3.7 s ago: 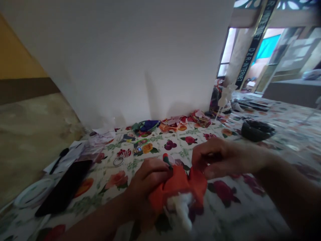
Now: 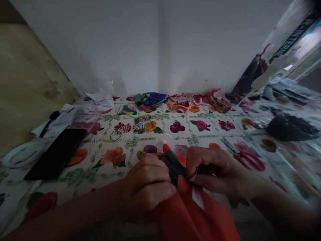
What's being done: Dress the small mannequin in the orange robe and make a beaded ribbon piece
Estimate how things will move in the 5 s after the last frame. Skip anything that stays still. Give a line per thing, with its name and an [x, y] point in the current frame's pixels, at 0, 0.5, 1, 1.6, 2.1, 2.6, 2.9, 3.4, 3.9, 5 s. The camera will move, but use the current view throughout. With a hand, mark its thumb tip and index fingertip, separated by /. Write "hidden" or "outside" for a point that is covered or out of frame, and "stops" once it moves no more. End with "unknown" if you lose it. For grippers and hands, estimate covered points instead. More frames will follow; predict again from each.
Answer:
small mannequin in orange robe: [187, 201] [185, 196] [184, 192] [183, 189] [183, 188] [184, 188] [184, 187] [178, 179] [175, 179] [174, 181]
right hand: [191, 182]/[191, 182] [191, 179]/[189, 179] [192, 172]/[186, 177] [191, 171]/[188, 174] [191, 171]/[187, 175] [191, 172]/[182, 175] [190, 172]/[182, 179] [185, 175]/[175, 177] [183, 176]/[175, 179] [182, 177]/[175, 179]

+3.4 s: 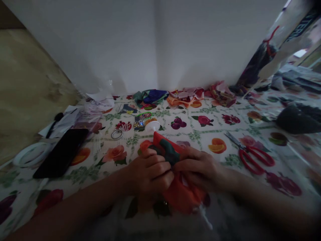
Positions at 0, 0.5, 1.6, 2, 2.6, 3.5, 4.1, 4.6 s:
small mannequin in orange robe: [178, 175] [175, 176] [174, 178] [173, 177] [173, 179] [172, 179] [175, 184] [176, 182]
left hand: [169, 178]/[173, 178] [174, 199]/[168, 186] [172, 167]/[172, 171] [172, 166]/[173, 169] [170, 167]/[171, 168] [149, 179]/[153, 184] [170, 185]/[178, 181] [172, 185]/[181, 179]

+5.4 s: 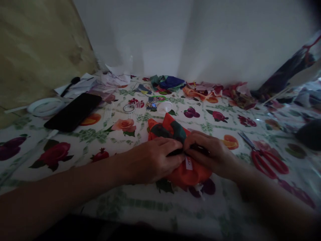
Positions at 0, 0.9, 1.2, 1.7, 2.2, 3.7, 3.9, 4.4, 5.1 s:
left hand: [176, 164]/[183, 160] [171, 157]/[183, 158] [173, 160]/[188, 157] [174, 163]/[188, 154] [171, 162]/[187, 154] [174, 169]/[188, 159] [170, 154]/[185, 148] [176, 148]/[179, 147] [174, 148]/[184, 144]

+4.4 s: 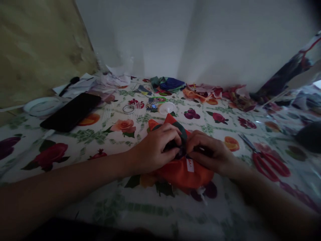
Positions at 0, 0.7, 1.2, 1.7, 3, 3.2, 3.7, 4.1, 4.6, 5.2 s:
left hand: [177, 149]/[180, 148] [175, 149]/[185, 145] [183, 145]/[185, 146] [186, 144]/[188, 148] [191, 142]/[191, 139] [191, 143]/[189, 137] [188, 155]/[187, 140] [188, 152]/[187, 138] [188, 149]/[184, 137] [191, 143]/[186, 136]
right hand: [190, 154]/[190, 157] [191, 155]/[191, 157] [191, 155]/[191, 157] [193, 150]/[194, 152] [184, 148]/[195, 141] [184, 147]/[193, 140] [181, 146]/[189, 140] [183, 142]/[189, 139] [183, 141]/[190, 141] [184, 136]/[189, 141]

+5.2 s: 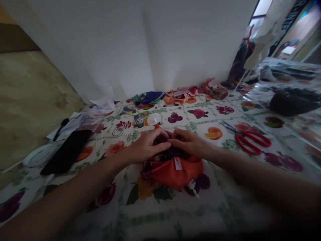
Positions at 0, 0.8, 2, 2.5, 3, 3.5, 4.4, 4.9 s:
small mannequin in orange robe: [171, 159] [174, 152] [156, 94] [172, 100] [173, 101] [168, 101] [165, 101] [164, 101]
left hand: [173, 147]/[169, 142] [175, 190]/[184, 179] [157, 45]/[154, 46] [173, 40]/[168, 45] [181, 39]/[177, 43] [173, 40]/[172, 45] [176, 34]/[171, 49] [153, 31]/[157, 51]
right hand: [168, 142]/[175, 144] [177, 129]/[181, 136] [191, 109]/[189, 118] [203, 98]/[203, 107] [197, 100]/[193, 97] [178, 94]/[180, 95] [175, 92]/[182, 100] [185, 114]/[188, 119]

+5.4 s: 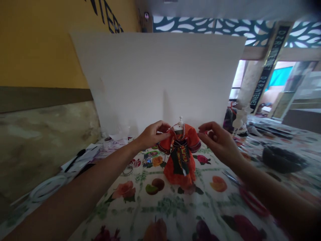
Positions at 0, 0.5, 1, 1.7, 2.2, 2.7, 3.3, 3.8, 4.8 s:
left hand: [171, 135]/[171, 129] [171, 128]/[170, 128] [178, 127]/[174, 125] [179, 126]/[174, 127] [177, 127]/[173, 127] [179, 128]/[175, 128] [181, 127]/[176, 128] [182, 122]/[177, 128] [182, 122]/[178, 127]
right hand: [197, 134]/[199, 132] [190, 129]/[191, 132] [188, 126]/[188, 124] [180, 126]/[182, 126] [179, 126]/[182, 127] [178, 124]/[184, 126] [179, 122]/[186, 127] [187, 125]/[187, 126] [196, 130]/[194, 125]

